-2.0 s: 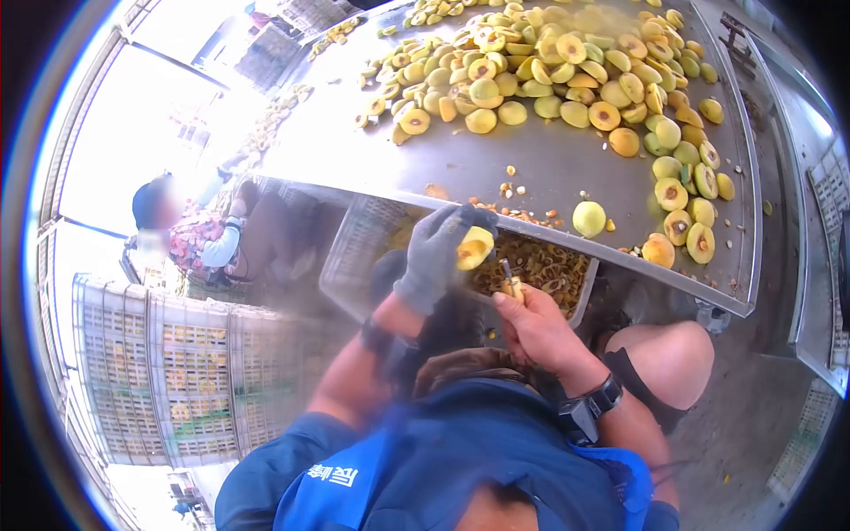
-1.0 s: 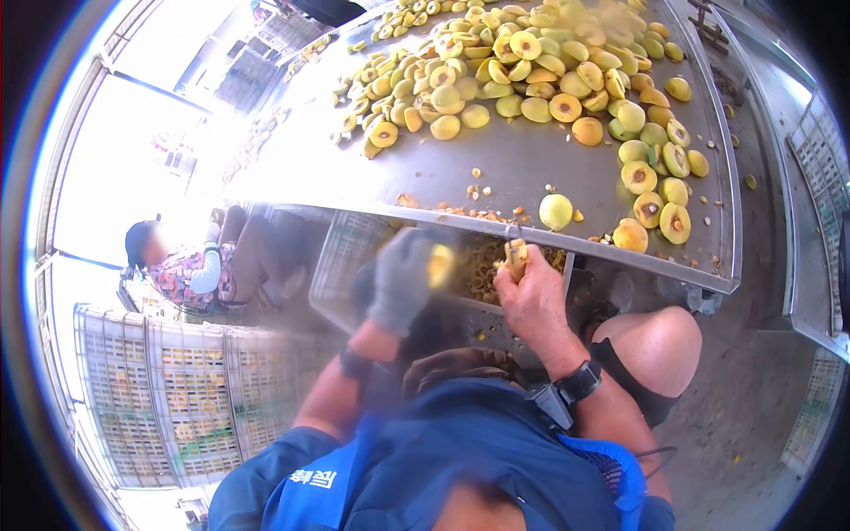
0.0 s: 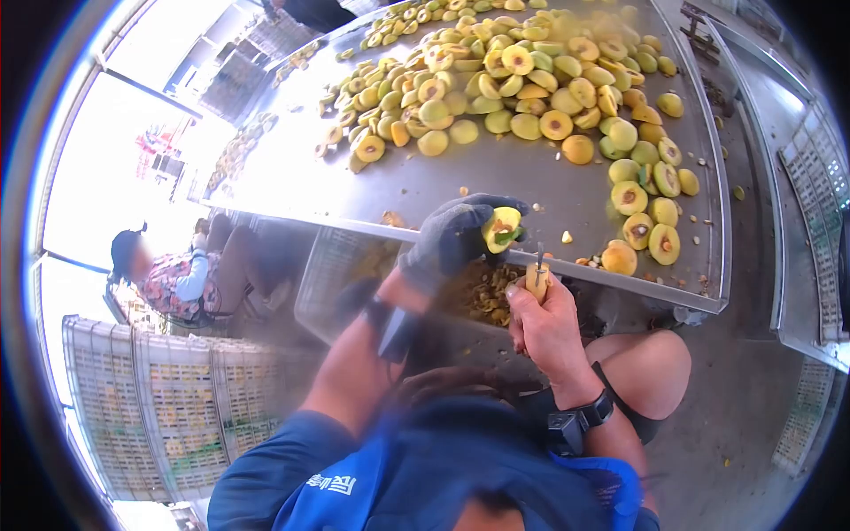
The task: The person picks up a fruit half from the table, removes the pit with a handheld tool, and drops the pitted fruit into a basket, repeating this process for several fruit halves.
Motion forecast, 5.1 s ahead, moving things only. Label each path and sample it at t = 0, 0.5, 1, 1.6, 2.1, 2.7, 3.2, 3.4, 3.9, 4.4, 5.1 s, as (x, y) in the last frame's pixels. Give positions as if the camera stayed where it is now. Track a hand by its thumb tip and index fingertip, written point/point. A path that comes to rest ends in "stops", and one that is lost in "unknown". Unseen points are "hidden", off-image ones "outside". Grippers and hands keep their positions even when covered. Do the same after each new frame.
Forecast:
wooden-handled pitting tool: (537, 277) (495, 304) (500, 293) (516, 283) (535, 268) (495, 299) (480, 307) (473, 316) (460, 327) (556, 302) (571, 280)
green-yellow peach half: (501, 230) (486, 262) (479, 264) (481, 267) (485, 274) (490, 266) (485, 276) (481, 289) (413, 261) hidden hidden
orange-yellow peach half: (619, 258) (619, 258) (619, 258) (619, 258) (619, 258) (619, 258) (619, 258) (619, 258) (619, 258) (619, 258) (502, 217)
left hand: (502, 229)/(517, 209) (476, 243)/(504, 235) (471, 255)/(496, 237) (466, 258)/(483, 235) (477, 276)/(483, 245) (482, 282)/(474, 251) (467, 240)/(488, 246) (474, 262)/(495, 270) (395, 235)/(411, 236) (573, 242)/(565, 217) (502, 224)/(504, 194)
right hand: (513, 284)/(516, 293) (478, 319)/(488, 306) (490, 306)/(494, 298) (493, 284)/(492, 294) (509, 277)/(516, 272) (481, 311)/(479, 312) (462, 323)/(468, 336) (455, 335)/(479, 354) (443, 344)/(460, 355) (525, 300)/(534, 311) (543, 284)/(549, 295)

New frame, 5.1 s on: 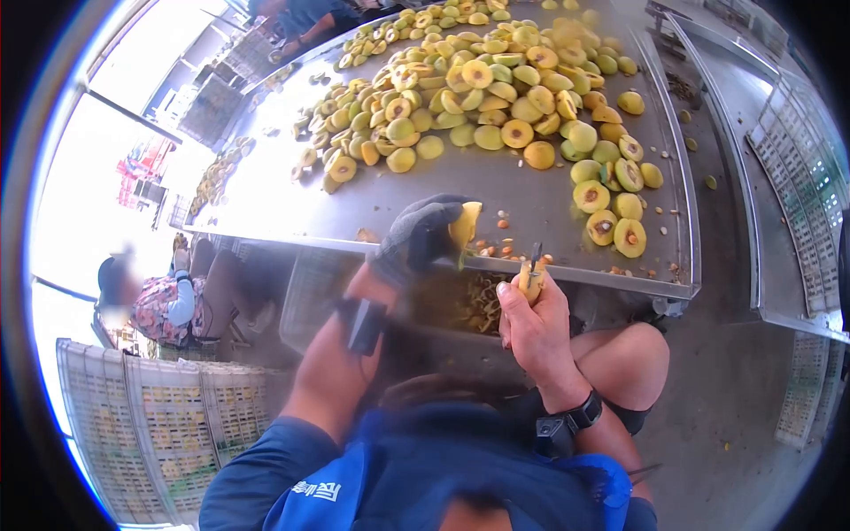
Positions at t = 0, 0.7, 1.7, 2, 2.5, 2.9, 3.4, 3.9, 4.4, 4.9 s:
wooden-handled pitting tool: (531, 277) (456, 296) (452, 305) (442, 313) (440, 317) (441, 323) (426, 330) (444, 314) (449, 311) (478, 284)
orange-yellow peach half: (465, 224) (428, 266) (443, 277) (437, 283) (442, 284) (442, 292) (434, 288) (349, 280) hidden hidden
left hand: (464, 230)/(465, 203) (403, 235)/(435, 248) (421, 248)/(439, 257) (421, 255)/(434, 251) (427, 263)/(437, 258) (428, 268)/(443, 263) (426, 264)/(434, 256) (326, 254)/(337, 248) (381, 157)/(368, 141) (490, 99)/(477, 89)
right hand: (504, 283)/(511, 293) (446, 313)/(450, 302) (441, 320)/(443, 315) (431, 324)/(432, 331) (424, 330)/(428, 344) (428, 340)/(445, 355) (411, 354)/(435, 364) (430, 333)/(442, 338) (433, 322)/(440, 315) (455, 292)/(467, 298)

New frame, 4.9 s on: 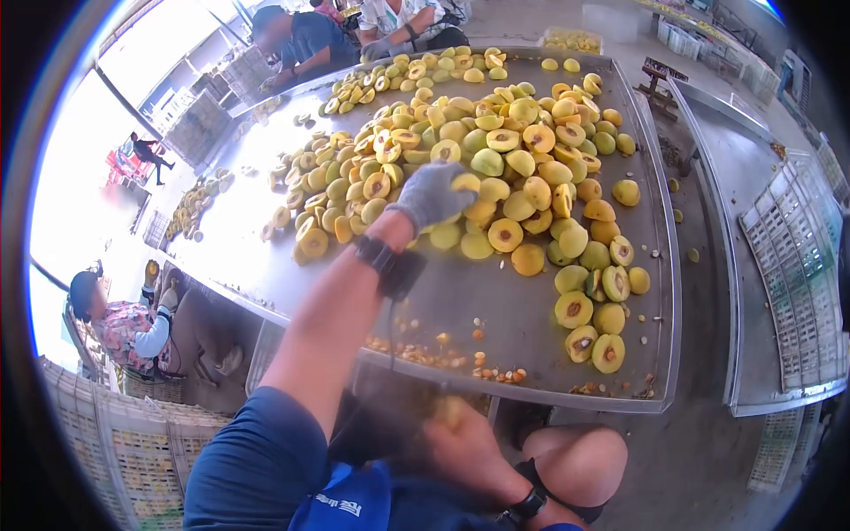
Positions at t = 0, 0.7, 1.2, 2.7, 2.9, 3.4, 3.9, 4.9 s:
wooden-handled pitting tool: (449, 412) (453, 389) (442, 399) (398, 432) (402, 424) (426, 408) (428, 406) (411, 422)
yellow peach half: hidden (427, 344) (424, 380) (334, 392) (353, 396) (308, 373) hidden hidden
yellow peach half: hidden hidden (378, 332) (378, 332) (378, 332) (378, 332) (378, 329) (400, 403)
left hand: (478, 194)/(465, 178) (426, 350)/(435, 323) (420, 395)/(419, 354) (324, 391)/(339, 362) (348, 402)/(358, 370) (305, 381)/(308, 355) (377, 329)/(365, 313) (403, 399)/(401, 378)
right hand: (426, 421)/(437, 422) (436, 401)/(444, 394) (429, 418)/(441, 404) (386, 443)/(400, 452) (387, 432)/(397, 439) (408, 416)/(418, 420) (412, 418)/(425, 407) (395, 434)/(405, 441)

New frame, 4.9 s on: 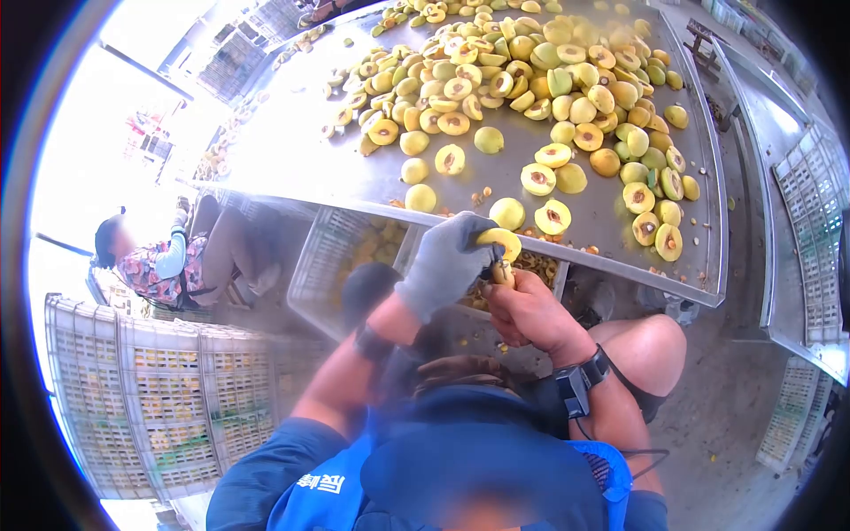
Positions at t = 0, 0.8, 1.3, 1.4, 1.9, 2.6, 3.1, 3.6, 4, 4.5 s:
wooden-handled pitting tool: (503, 273) (484, 282) (508, 274) (513, 277) (504, 273) (521, 260) (506, 271) (492, 275) (499, 286) (478, 296)
yellow peach half: (499, 244) (484, 256) (452, 216) (404, 215) hidden hidden hidden hidden hidden hidden
yellow peach half: (450, 159) (450, 159) (450, 159) (450, 159) (458, 154) (504, 230) (496, 242) (489, 247) (505, 255) (485, 257)
left hand: (497, 247)/(493, 229) (474, 254)/(486, 231) (440, 210)/(445, 195) (392, 212)/(394, 198) (463, 160)/(452, 143) (508, 246)/(521, 209) (498, 256)/(511, 224) (477, 223)/(491, 222) (506, 231)/(510, 230) (494, 258)/(497, 225)
right hand: (485, 287)/(495, 297) (476, 300)/(491, 316) (492, 281)/(502, 289) (498, 286)/(506, 286) (489, 283)/(503, 286) (510, 275)/(519, 266) (494, 284)/(500, 283) (481, 282)/(486, 292) (476, 300)/(484, 310) (466, 316)/(490, 330)

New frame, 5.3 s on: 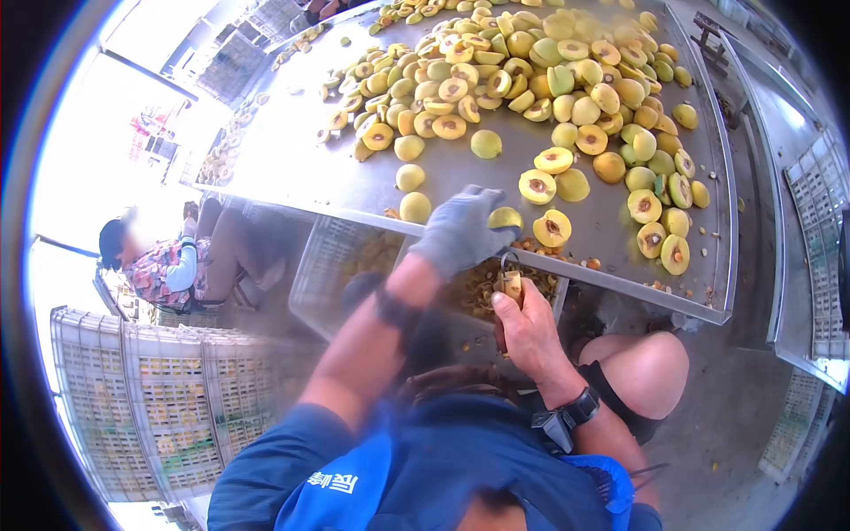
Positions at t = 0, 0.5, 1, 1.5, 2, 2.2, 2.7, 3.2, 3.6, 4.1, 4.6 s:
wooden-handled pitting tool: (510, 284) (520, 278) (508, 288) (504, 287) (496, 291) (499, 291) (491, 308) (472, 325) (460, 311) (465, 291) (466, 256)
green-yellow peach half: (505, 220) (469, 221) (481, 264) (486, 268) (483, 272) (485, 272) (489, 277) (482, 293) (426, 265) hidden hidden
yellow peach half: (414, 207) (414, 207) (414, 207) (414, 207) (414, 207) (414, 207) (414, 207) (414, 207) (414, 207) (409, 202) (433, 221)
left hand: (508, 222)/(496, 199) (479, 236)/(481, 198) (480, 246)/(492, 237) (483, 243)/(497, 244) (479, 242)/(491, 247) (474, 238)/(490, 247) (481, 252)/(492, 251) (485, 273)/(493, 271) (405, 244)/(420, 235) (405, 204)/(392, 189) (409, 208)/(434, 197)
right hand: (499, 293)/(502, 297) (506, 284)/(510, 279) (494, 300)/(505, 289) (501, 305)/(516, 301) (491, 315)/(504, 308) (494, 312)/(508, 306) (481, 328)/(482, 318) (458, 342)/(462, 341) (445, 329)/(456, 336) (453, 302)/(463, 304) (451, 267)/(459, 258)

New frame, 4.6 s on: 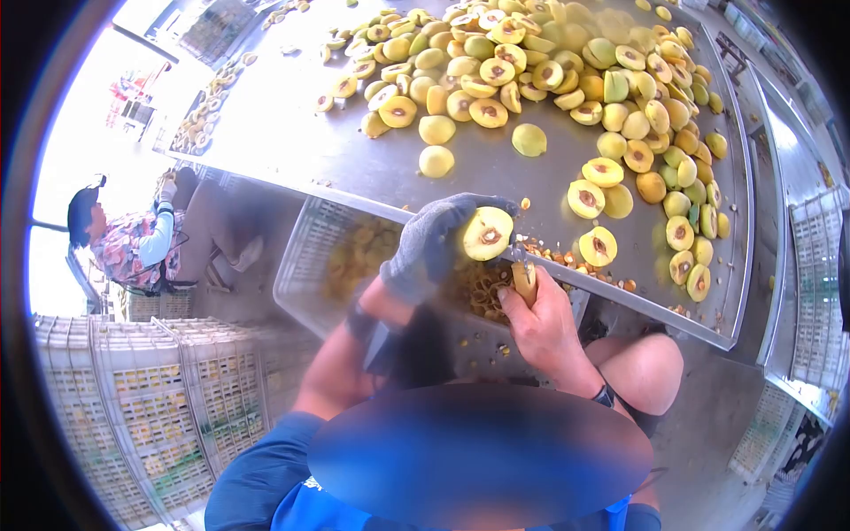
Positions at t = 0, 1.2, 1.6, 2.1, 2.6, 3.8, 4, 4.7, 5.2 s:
wooden-handled pitting tool: (523, 277) (514, 303) (522, 315) (522, 321) (523, 344) (515, 321) (532, 314) (552, 308) (552, 312)
yellow peach half: (487, 232) (500, 264) (506, 273) (515, 273) (521, 292) hidden hidden hidden hidden
yellow peach half: (436, 161) (436, 161) (436, 161) (436, 161) (436, 161) (443, 155) (467, 191) (524, 273) (528, 274)
left hand: (475, 222)/(500, 208) (485, 257)/(504, 236) (500, 272)/(519, 255) (508, 261)/(518, 257) (543, 289)/(545, 276) (453, 166)/(437, 142) (465, 188)/(475, 173) (523, 280)/(547, 252) (526, 276)/(546, 253)
right hand: (508, 290)/(513, 277) (505, 308)/(505, 302) (512, 325)/(515, 318) (511, 341)/(512, 331) (506, 367)/(513, 376) (498, 336)/(509, 337) (513, 329)/(524, 330) (541, 323)/(538, 306) (535, 323)/(530, 316)

